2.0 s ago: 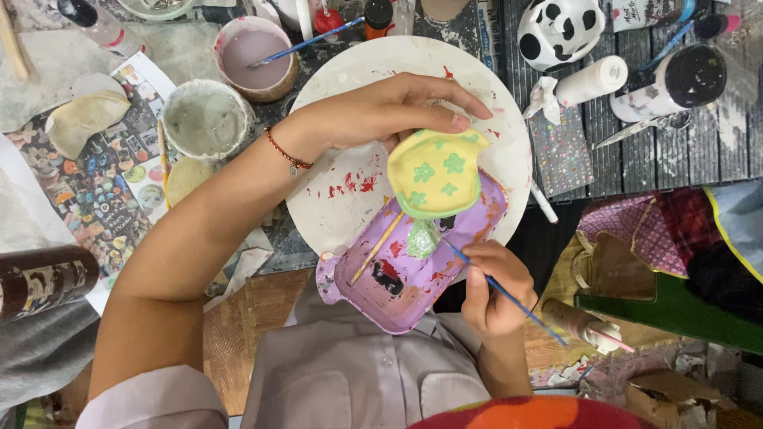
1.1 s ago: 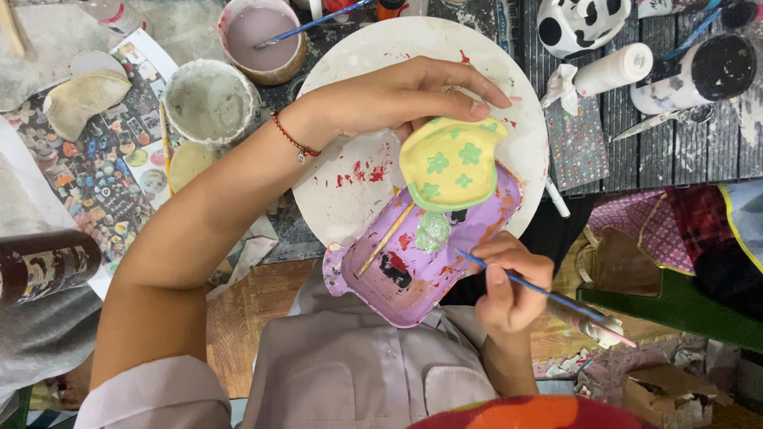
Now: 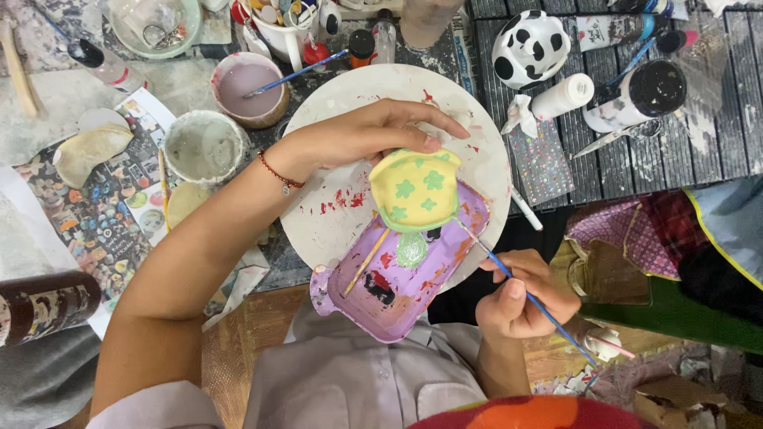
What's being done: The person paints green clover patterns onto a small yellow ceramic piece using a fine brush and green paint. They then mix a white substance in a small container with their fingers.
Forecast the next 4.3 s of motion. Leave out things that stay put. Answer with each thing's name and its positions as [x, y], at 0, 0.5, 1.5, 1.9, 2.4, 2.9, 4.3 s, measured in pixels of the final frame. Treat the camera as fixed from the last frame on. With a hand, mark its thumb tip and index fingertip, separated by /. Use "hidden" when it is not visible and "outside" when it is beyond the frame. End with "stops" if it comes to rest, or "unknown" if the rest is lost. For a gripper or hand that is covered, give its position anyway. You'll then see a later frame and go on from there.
fine blue paintbrush: [525, 292] [541, 271] [539, 251] [536, 249] [536, 257] [537, 249] [528, 247]
right hand: [516, 286]/[520, 271] [548, 268]/[547, 265] [537, 243]/[538, 245] [536, 242]/[538, 243] [541, 246]/[542, 249] [539, 241]/[542, 243] [531, 241]/[540, 239]

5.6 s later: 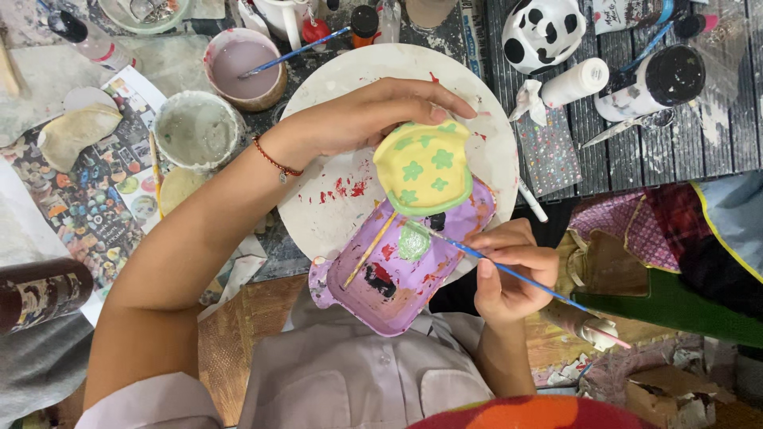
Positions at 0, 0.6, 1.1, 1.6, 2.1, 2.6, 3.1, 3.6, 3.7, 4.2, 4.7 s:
yellow ceramic piece with green clovers: [423, 168] [424, 167] [424, 167] [425, 167] [421, 163] [419, 162] [415, 165] [410, 167] [410, 172] [403, 176] [402, 177]
fine blue paintbrush: [501, 268] [513, 262] [526, 260] [539, 261] [533, 247] [530, 239] [540, 222] [529, 202] [526, 195] [516, 193] [521, 181]
left hand: [436, 118]/[471, 119] [438, 120]/[469, 122] [441, 118]/[470, 121] [440, 119]/[470, 121] [433, 111]/[468, 125] [428, 110]/[467, 124] [425, 113]/[466, 126] [426, 116]/[465, 132] [425, 120]/[465, 138] [423, 131]/[448, 155] [422, 135]/[445, 158]
right hand: [480, 257]/[504, 253] [497, 250]/[520, 247] [512, 248]/[533, 246] [521, 248]/[539, 246] [524, 239]/[539, 237] [522, 235]/[535, 231] [533, 217]/[545, 215] [518, 201]/[526, 196] [523, 195]/[529, 191] [517, 187]/[520, 187] [520, 175]/[525, 179]

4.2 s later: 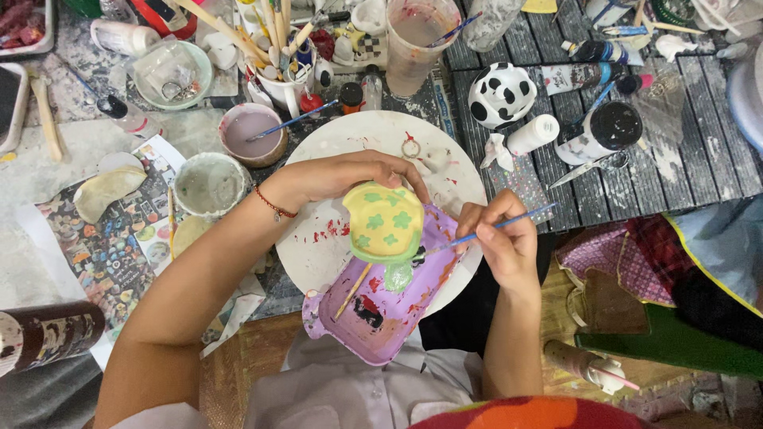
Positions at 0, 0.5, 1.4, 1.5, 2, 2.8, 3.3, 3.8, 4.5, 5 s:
yellow ceramic piece with green clovers: [384, 222] [384, 223] [385, 220] [386, 217] [385, 170] [198, 139] [206, 133] [208, 137] [203, 130] [193, 123]
fine blue paintbrush: [486, 231] [484, 220] [521, 234] [518, 231] [606, 129] [220, 113] [214, 117] [216, 108] [204, 116] [203, 115]
left hand: [396, 184]/[422, 202] [396, 187]/[420, 205] [393, 181]/[418, 197] [396, 177]/[421, 192] [367, 109]/[395, 116] [198, 88]/[211, 102] [204, 85]/[223, 94] [203, 86]/[229, 97] [200, 80]/[219, 86] [189, 74]/[207, 81]
right hand: [485, 226]/[490, 226] [486, 215]/[492, 219] [513, 221]/[521, 224] [514, 218]/[519, 220] [614, 116]/[596, 121] [271, 119]/[274, 112] [272, 111]/[274, 111] [278, 119]/[272, 111] [273, 114]/[291, 112] [288, 116]/[299, 109]

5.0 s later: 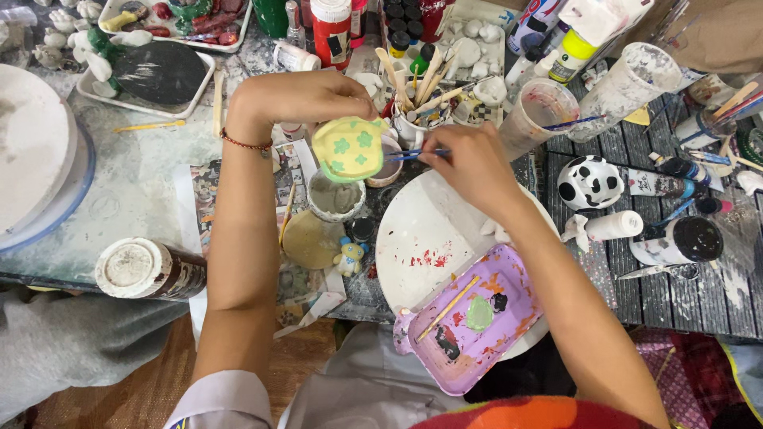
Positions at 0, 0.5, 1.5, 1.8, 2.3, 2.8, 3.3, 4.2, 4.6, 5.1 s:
yellow ceramic piece with green clovers: [349, 148] [355, 149] [498, 183] [531, 217] [559, 239] [560, 249] [547, 185] [437, 65] [444, 68] [452, 72]
fine blue paintbrush: [412, 154] [412, 170] [440, 189] [451, 196] [451, 196] [451, 196] [451, 196] [424, 172] [436, 162] hidden
left hand: [369, 112]/[369, 118] [372, 111]/[374, 115] [487, 134]/[504, 132] [511, 172]/[535, 174] [526, 194]/[549, 204] [545, 231]/[552, 212] [508, 175]/[533, 180] [398, 61]/[431, 55] [404, 65]/[434, 60] [413, 67]/[443, 61]
right hand: [422, 161]/[432, 158] [425, 166]/[429, 164] [579, 214]/[571, 198] [599, 252]/[590, 230] [624, 281]/[588, 240] [646, 293]/[600, 254] [549, 283]/[559, 269] [435, 177]/[441, 170] [451, 167]/[450, 158] [431, 169]/[437, 163]

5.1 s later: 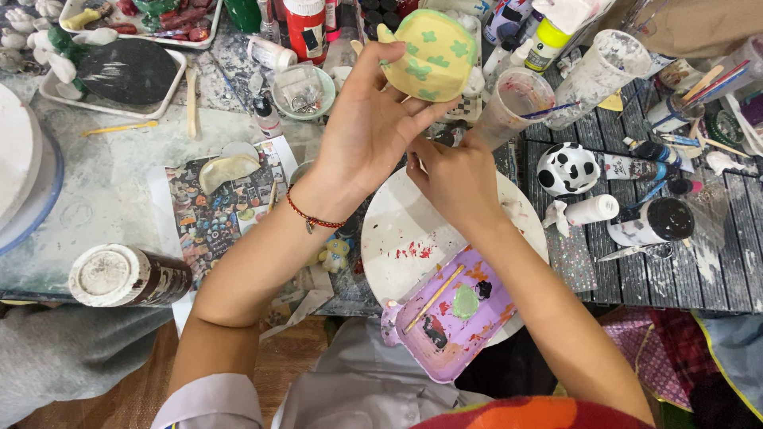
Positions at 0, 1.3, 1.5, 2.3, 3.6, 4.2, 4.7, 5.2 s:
yellow ceramic piece with green clovers: [429, 56] [521, 156] [520, 158] stops
fine blue paintbrush: hidden [570, 293] [566, 292] [577, 297] [602, 292] [597, 294] [583, 304] [589, 311]
left hand: [390, 51]/[420, 46] [495, 165]/[500, 147] [495, 167]/[500, 149] [496, 170]/[496, 151] [497, 185]/[492, 155] stops
right hand: [414, 158]/[419, 151] [570, 336]/[599, 328] [562, 333]/[592, 326] [559, 336]/[591, 329] [614, 333]/[617, 331] [607, 336]/[612, 334] [584, 341]/[602, 342] [587, 346]/[609, 349]

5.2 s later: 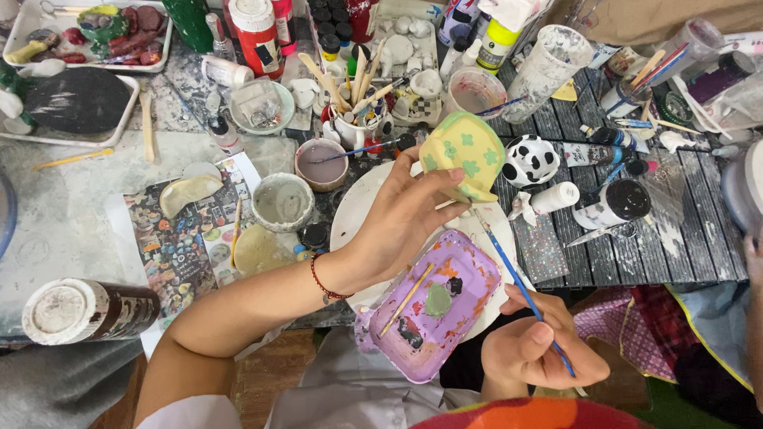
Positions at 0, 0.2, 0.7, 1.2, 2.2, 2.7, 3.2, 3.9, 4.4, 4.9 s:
yellow ceramic piece with green clovers: [463, 156] [462, 157] [464, 159] [465, 160] [465, 158] [463, 160] [479, 198] stops
fine blue paintbrush: [525, 292] [512, 292] [521, 296] [518, 285] [518, 287] [518, 289] [562, 347] [507, 348] [503, 344] [509, 348]
left hand: [445, 180]/[441, 152] [447, 182]/[442, 151] [448, 183]/[442, 152] [447, 183]/[444, 153] [446, 182]/[443, 152] [447, 181]/[444, 153] [469, 204]/[470, 186] [471, 207]/[470, 189] stops
right hand: [546, 327]/[568, 328] [529, 330]/[559, 326] [538, 333]/[565, 336] [546, 326]/[565, 329] [544, 328]/[565, 329] [545, 335]/[567, 335] [610, 359]/[614, 354] [524, 352]/[517, 366] [519, 348]/[518, 367] [530, 352]/[533, 358]

